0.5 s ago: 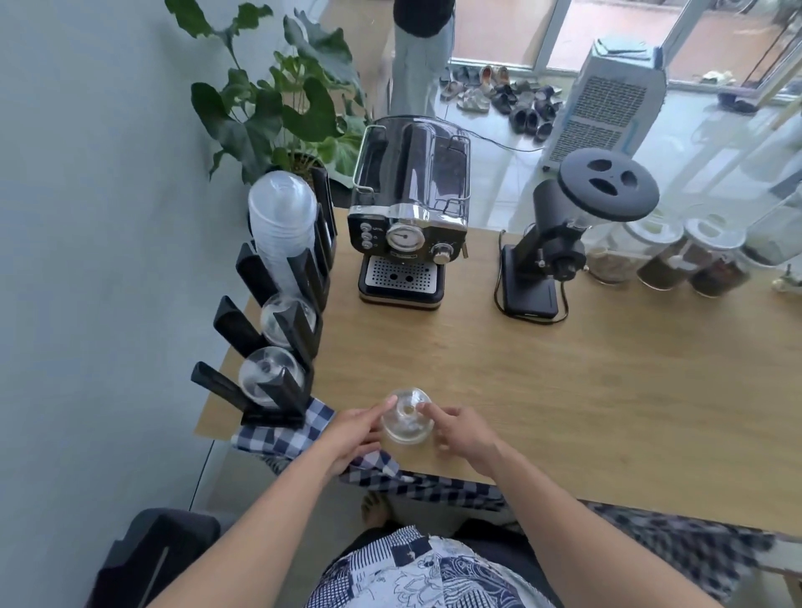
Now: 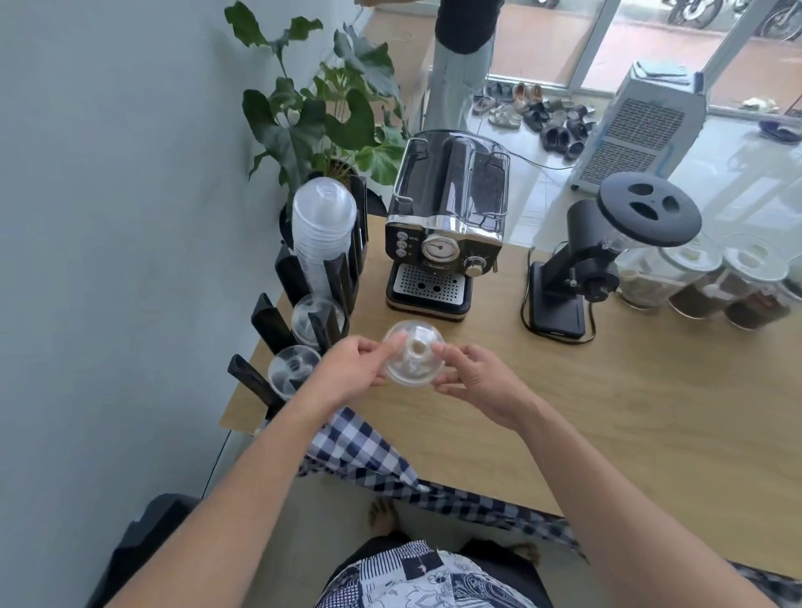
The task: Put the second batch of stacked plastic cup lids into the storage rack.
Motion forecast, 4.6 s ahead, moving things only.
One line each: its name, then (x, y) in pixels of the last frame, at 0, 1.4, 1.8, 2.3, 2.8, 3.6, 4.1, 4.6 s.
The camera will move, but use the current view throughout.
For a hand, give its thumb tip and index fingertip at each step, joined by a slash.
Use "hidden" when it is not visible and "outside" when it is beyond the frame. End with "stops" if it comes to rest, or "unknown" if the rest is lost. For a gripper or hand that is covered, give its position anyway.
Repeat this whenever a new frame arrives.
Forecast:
stack of clear plastic dome lids: (412, 352) (274, 335) (264, 345) (276, 355) (282, 359) (285, 364) stops
left hand: (409, 331)/(392, 350) (252, 323)/(260, 332) (244, 325)/(264, 342) (269, 339)/(266, 342) (263, 332)/(271, 355) (250, 345)/(275, 358) (254, 340)/(273, 354) (274, 288)/(284, 269)
right hand: (430, 345)/(435, 353) (289, 332)/(289, 344) (286, 336)/(285, 356) (295, 348)/(311, 357) (312, 350)/(324, 360) (316, 361)/(324, 366) (320, 362)/(321, 376) (372, 348)/(385, 349)

